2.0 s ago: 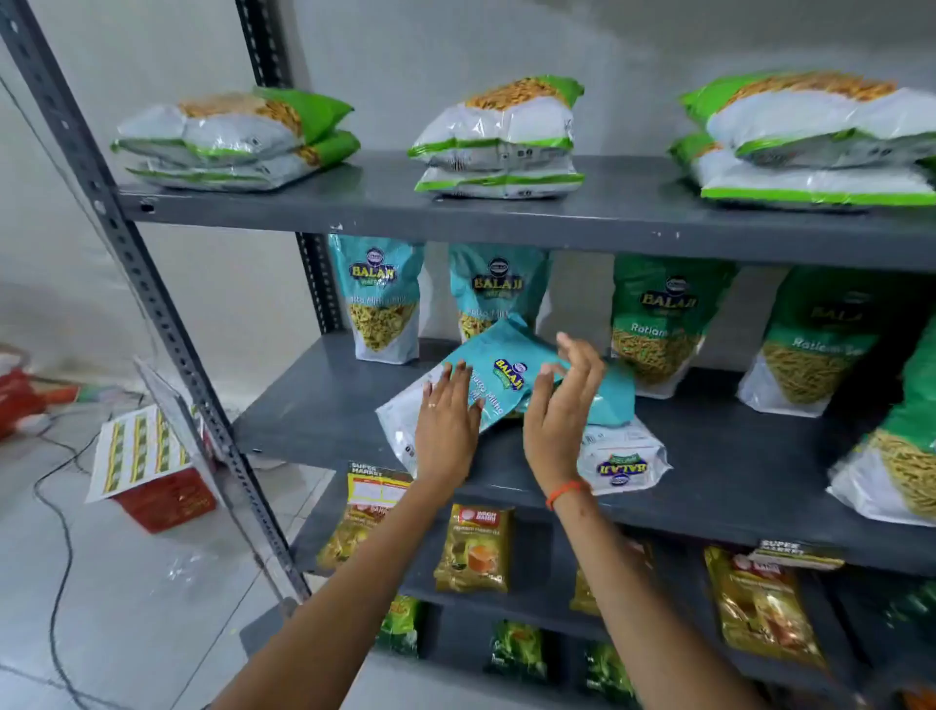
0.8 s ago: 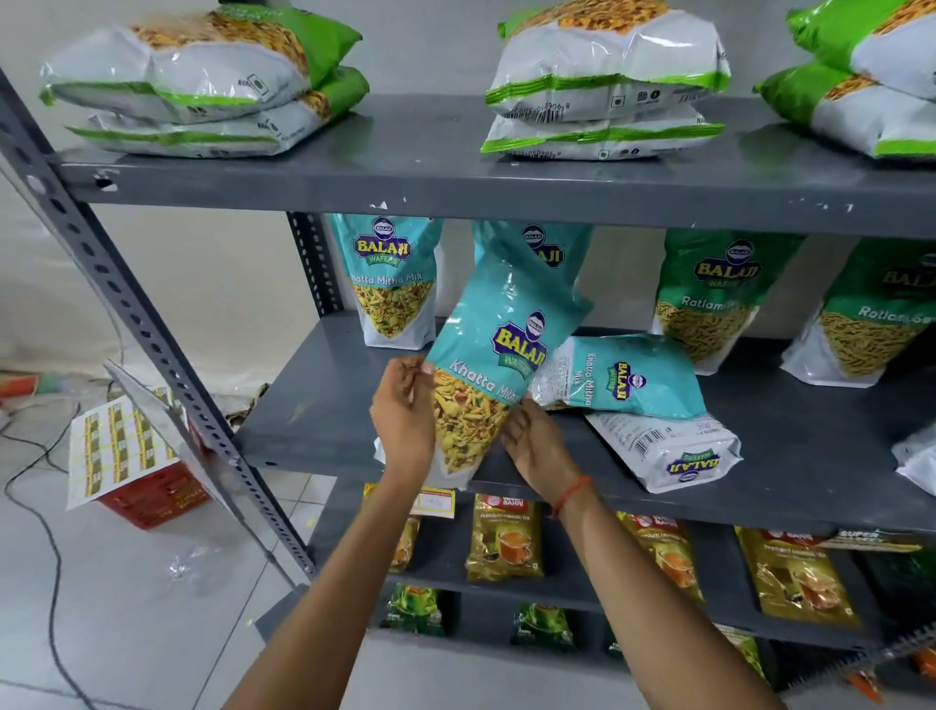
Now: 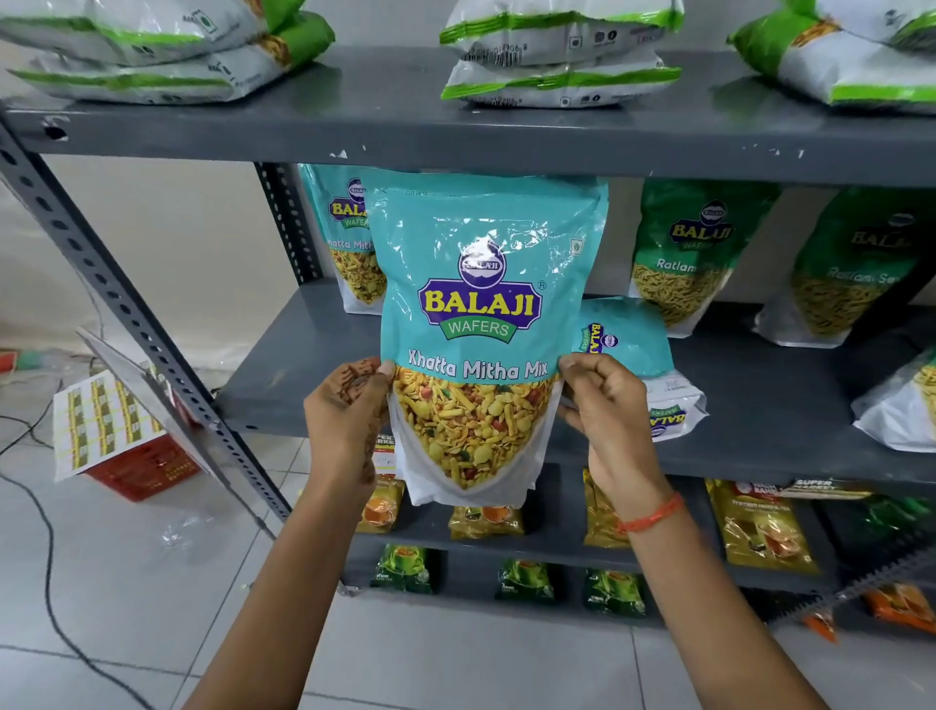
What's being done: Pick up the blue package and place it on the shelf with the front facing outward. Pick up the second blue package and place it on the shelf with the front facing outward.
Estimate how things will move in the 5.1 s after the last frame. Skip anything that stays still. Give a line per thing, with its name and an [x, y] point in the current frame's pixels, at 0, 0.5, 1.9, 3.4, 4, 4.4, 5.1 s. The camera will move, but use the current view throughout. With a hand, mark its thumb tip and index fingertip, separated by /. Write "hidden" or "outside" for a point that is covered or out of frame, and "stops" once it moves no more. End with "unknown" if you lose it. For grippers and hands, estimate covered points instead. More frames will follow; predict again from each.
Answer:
blue Balaji Khatta Mitha Mix pouch: [477, 337] [365, 323] [288, 293] stops
blue Balaji Khatta Mitha Mix pouch: [617, 337] [617, 337] [617, 337] [558, 353] [551, 343] [525, 315] [495, 314]
left hand: [387, 366]/[391, 365] [282, 337]/[292, 347] [461, 348]/[452, 317] [522, 387]/[528, 370] [517, 333]/[524, 321] [464, 301]/[460, 305] [427, 317]/[425, 321]
right hand: [565, 360]/[560, 359] [428, 335]/[422, 337] [510, 346]/[508, 337] [564, 384]/[560, 371] [569, 371]/[568, 359] [575, 334]/[562, 335] [559, 325]/[549, 330]

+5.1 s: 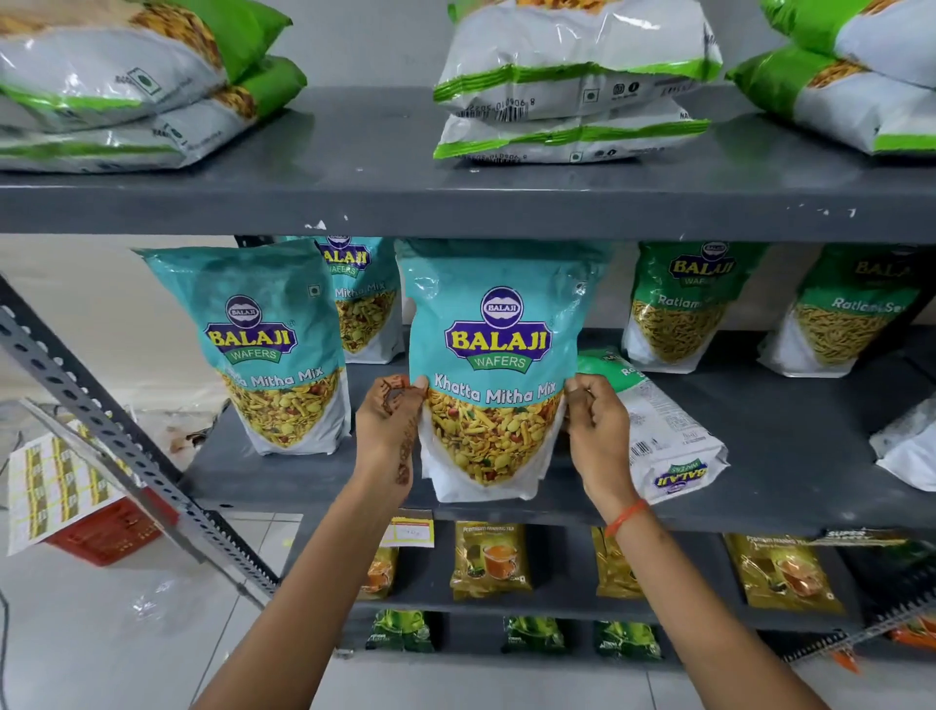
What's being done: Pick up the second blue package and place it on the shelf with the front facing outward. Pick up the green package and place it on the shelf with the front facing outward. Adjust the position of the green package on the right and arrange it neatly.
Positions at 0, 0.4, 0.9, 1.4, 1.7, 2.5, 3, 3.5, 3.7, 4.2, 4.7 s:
blue Balaji Khatta Mitha Mix pouch: [494, 369] [453, 359] [427, 365] stops
green Balaji Ratlami Sev pouch: [649, 425] [649, 425] [649, 425] [656, 416] [691, 404] [757, 388] [748, 383] [692, 367] [700, 364] stops
green Balaji Ratlami Sev pouch: [910, 447] [910, 447] [910, 447] [910, 447] [910, 447] [910, 447] [910, 447] [910, 447] [910, 447] [910, 447] outside
left hand: [422, 379]/[419, 385] [395, 369]/[396, 376] [532, 417]/[518, 375] [546, 454]/[551, 447] [568, 442]/[575, 437] [653, 401]/[651, 418] [640, 392]/[648, 403] [635, 375]/[623, 373] [712, 392]/[653, 353] outside/[918, 363] outside/[885, 422]
right hand: [567, 381]/[556, 387] [522, 379]/[515, 382] [559, 397]/[560, 380] [586, 447]/[578, 438] [639, 392]/[631, 384] [821, 419]/[814, 419] [812, 409]/[809, 410] [753, 393]/[738, 384] [797, 383]/[778, 365] outside outside

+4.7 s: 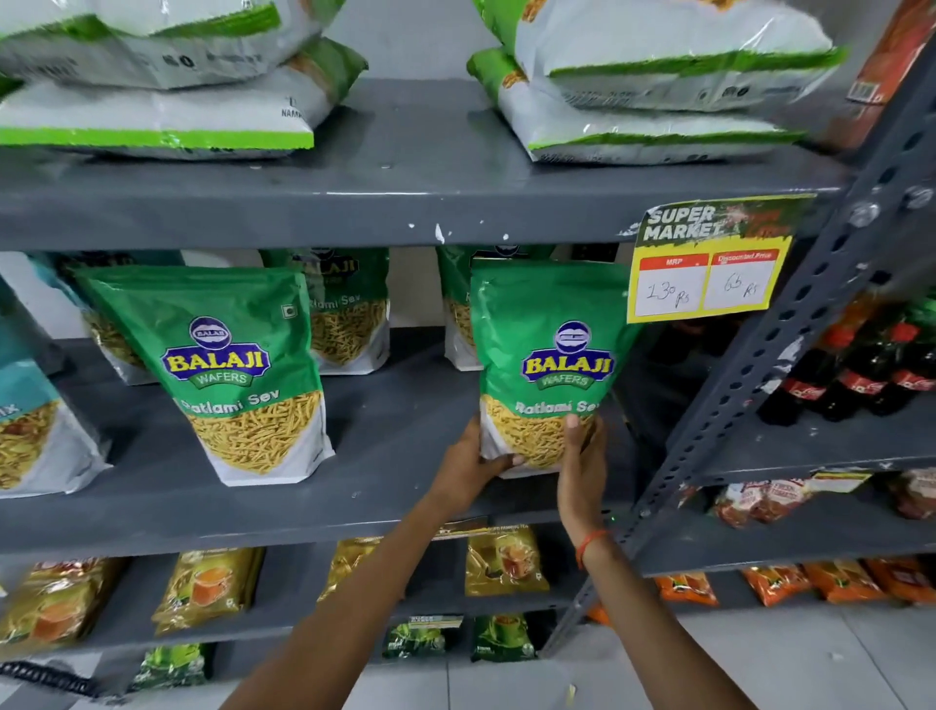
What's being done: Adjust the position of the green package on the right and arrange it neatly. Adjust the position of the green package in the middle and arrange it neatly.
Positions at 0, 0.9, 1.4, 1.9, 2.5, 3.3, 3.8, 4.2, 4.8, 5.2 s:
blue Balaji Khatta Mitha Mix pouch: [29, 417] [29, 417] [29, 417] [29, 417] [29, 417] [29, 417] [29, 417] [12, 379] [56, 390] [41, 393]
green Balaji Ratlami Sev pouch: [230, 375] [230, 375] [230, 375] [230, 375] [257, 373] [328, 386] [349, 394] stops
green Balaji Ratlami Sev pouch: [556, 366] [536, 368] [541, 369] stops
left hand: [521, 457]/[492, 413] [506, 458]/[482, 418] [509, 462]/[483, 421] [448, 407]/[413, 356] [227, 437]/[214, 418] [288, 474]/[277, 442] [89, 416]/[37, 362] outside outside outside/[1, 460]
right hand: [567, 417]/[576, 404] [554, 431]/[572, 410] [557, 433]/[574, 409] [496, 407]/[528, 369] [285, 422]/[303, 409] [339, 439]/[349, 422] [127, 415]/[180, 364] [9, 419]/[80, 386] outside/[81, 438] outside/[85, 440]

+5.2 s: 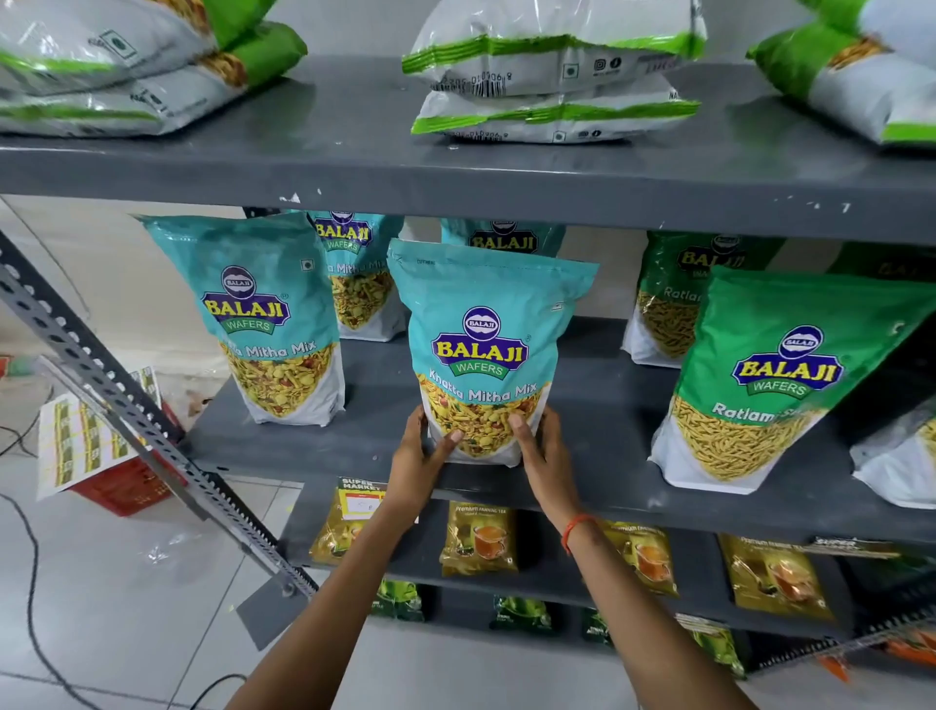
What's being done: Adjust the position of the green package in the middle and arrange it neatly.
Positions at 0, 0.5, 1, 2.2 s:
blue Balaji Khatta Mitha Mix pouch: [262, 322] [262, 322] [275, 319] [299, 339]
left hand: [459, 435]/[438, 407] [436, 409]/[395, 369] [261, 375]/[214, 343] [266, 421]/[253, 407]
right hand: [514, 417]/[520, 401] [511, 404]/[549, 374] [303, 381]/[344, 344] [298, 405]/[339, 380]

